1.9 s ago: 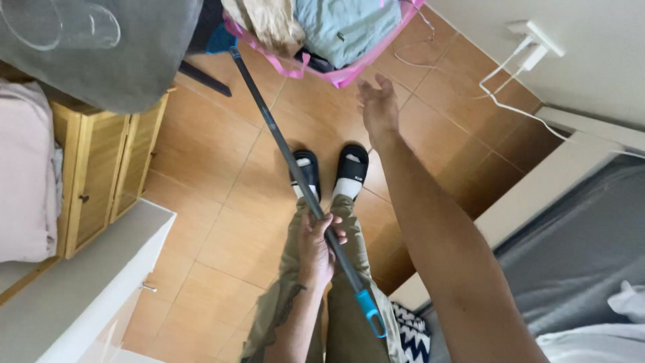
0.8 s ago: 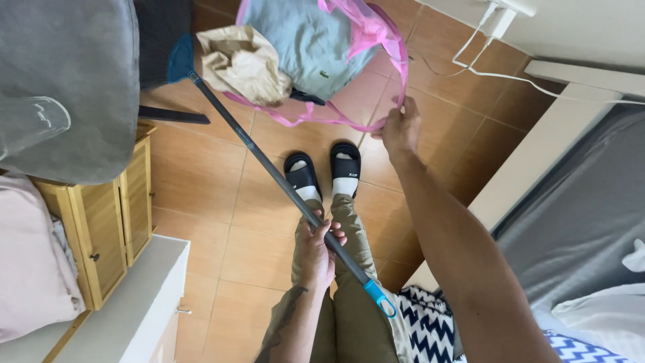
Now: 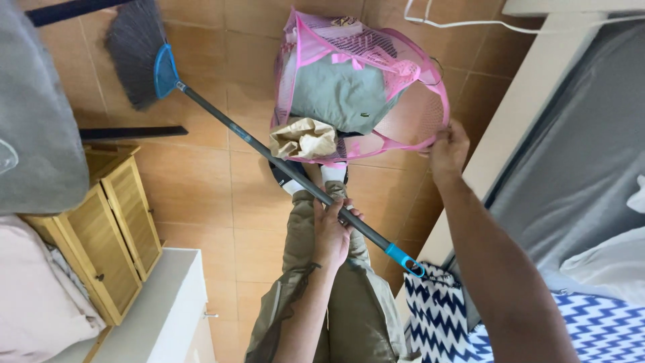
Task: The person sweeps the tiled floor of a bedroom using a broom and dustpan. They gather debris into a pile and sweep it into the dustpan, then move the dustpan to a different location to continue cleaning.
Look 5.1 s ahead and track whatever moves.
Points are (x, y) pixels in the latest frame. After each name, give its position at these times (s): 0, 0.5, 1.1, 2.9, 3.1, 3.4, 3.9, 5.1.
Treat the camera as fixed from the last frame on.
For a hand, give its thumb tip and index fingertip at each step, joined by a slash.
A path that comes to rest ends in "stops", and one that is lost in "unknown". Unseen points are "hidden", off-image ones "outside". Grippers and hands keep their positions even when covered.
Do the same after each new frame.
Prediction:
gray and blue broom: (260, 148) (282, 151) (283, 152) (315, 168) (307, 128) (240, 79) (127, 28) (181, 31)
pink mesh laundry hamper with clothes: (353, 91) (421, 112) (445, 107) stops
left hand: (339, 199)/(328, 188) (353, 208)/(343, 198) (358, 209)/(346, 202) (385, 249)/(362, 225) (399, 225)/(373, 194) (348, 167)/(331, 139) (253, 94)/(266, 88) (322, 134)/(317, 121)
right hand: (441, 131)/(435, 121) (524, 131)/(516, 131) (470, 226)/(445, 204) (435, 308)/(435, 300) unknown

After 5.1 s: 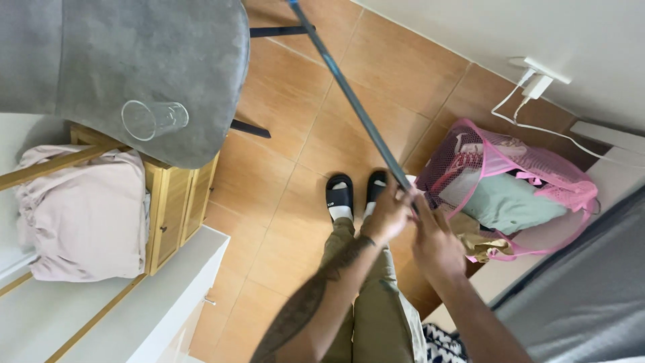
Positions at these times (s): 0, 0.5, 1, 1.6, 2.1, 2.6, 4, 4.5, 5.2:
gray and blue broom: (341, 81) (395, 178) (366, 182) (380, 241) (299, 154) (289, 143) (349, 259) (334, 332) (371, 303)
left hand: (413, 186)/(406, 173) (438, 256)/(428, 241) (401, 237)/(396, 230) (421, 309)/(412, 301) (335, 212)/(320, 196) (333, 197)/(319, 182) outside outside/(328, 353) (353, 336)/(353, 311)

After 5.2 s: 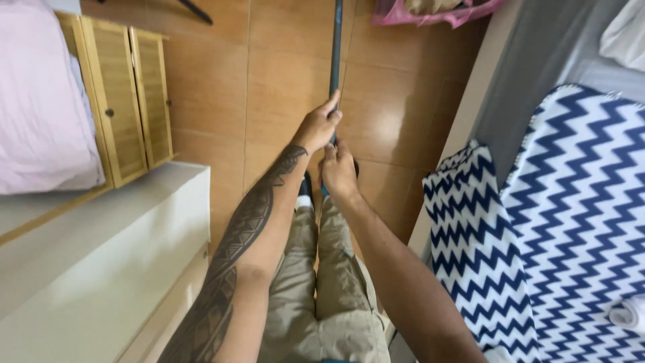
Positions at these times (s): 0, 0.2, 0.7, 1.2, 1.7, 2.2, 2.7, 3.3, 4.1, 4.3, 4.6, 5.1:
gray and blue broom: (338, 25) (315, 118) (249, 150) (248, 64) outside outside outside outside (194, 155) (251, 189) (292, 257) (333, 240)
left hand: (341, 115)/(333, 91) (336, 205)/(336, 177) (290, 245)/(288, 229) (293, 170)/(292, 156) (308, 26)/(305, 25) outside outside (383, 36)/(368, 24) (277, 222)/(262, 200) (303, 254)/(294, 228) (340, 324)/(335, 295) (327, 318)/(322, 289)
right hand: (329, 149)/(326, 142) (328, 240)/(329, 227) (309, 308)/(309, 298) (322, 200)/(320, 209) (329, 46)/(331, 58) outside outside (412, 70)/(418, 87) (275, 260)/(281, 261) (293, 280)/(300, 280) outside (350, 320)/(345, 327)

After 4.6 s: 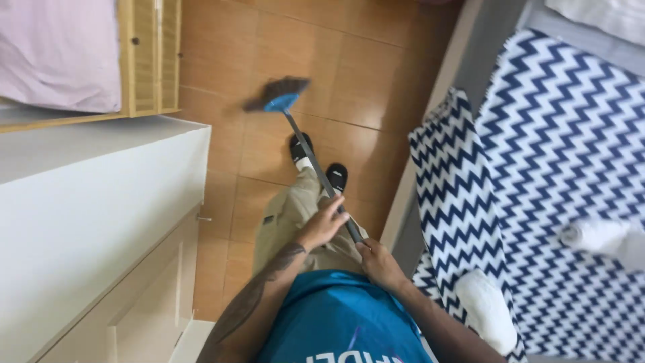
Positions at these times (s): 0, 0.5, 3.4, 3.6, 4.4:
gray and blue broom: (307, 151) (343, 141) (232, 326) (235, 322) (242, 218)
cream paneled door: (141, 308) (141, 308) hidden outside outside
right hand: (360, 242)/(357, 252) (355, 214)/(350, 224) (263, 347)/(266, 350) (264, 346)/(266, 348) (266, 239)/(271, 247)

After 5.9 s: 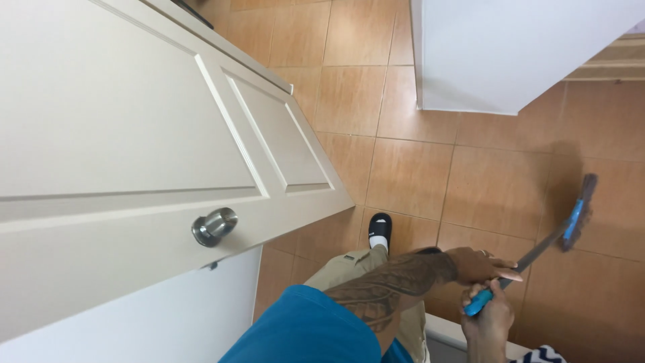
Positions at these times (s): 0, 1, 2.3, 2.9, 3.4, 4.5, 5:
gray and blue broom: (539, 249) (527, 251) (474, 285) (513, 285) (433, 216) (395, 198) (449, 284)
left hand: (492, 283)/(527, 283) (377, 257)/(378, 247) (433, 308)/(457, 289) (442, 304)/(468, 306) (406, 273)/(408, 264) (282, 244)/(276, 242) (269, 239)/(262, 228)
right hand: (498, 283)/(487, 285) (460, 281)/(459, 283) (425, 324)/(427, 318) (454, 304)/(470, 302) (409, 289)/(415, 277) (359, 266)/(379, 253) (393, 316)/(417, 314)

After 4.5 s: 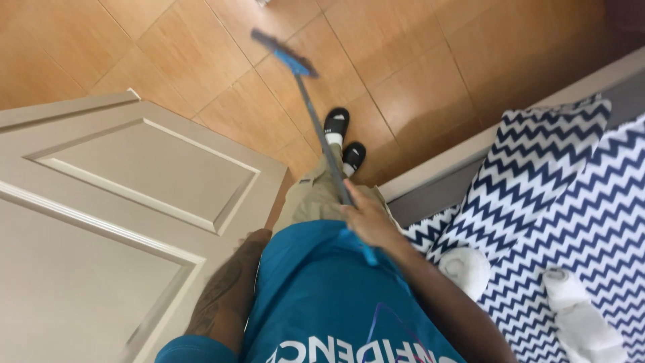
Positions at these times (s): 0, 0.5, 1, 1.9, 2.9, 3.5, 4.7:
gray and blue broom: (316, 123) (417, 148) (414, 198) (317, 183) (287, 155) (260, 192) (265, 211)
left hand: (272, 232)/(267, 235) (259, 237)/(245, 235) (367, 221)/(389, 198) (299, 220)/(306, 214) (273, 192)/(279, 184) (257, 236)/(261, 229) (250, 250)/(264, 239)
right hand: (341, 208)/(347, 179) (399, 211)/(414, 190) (403, 281)/(415, 257) (279, 239)/(295, 220) (255, 198)/(277, 180) (238, 261)/(259, 234) (247, 269)/(261, 242)

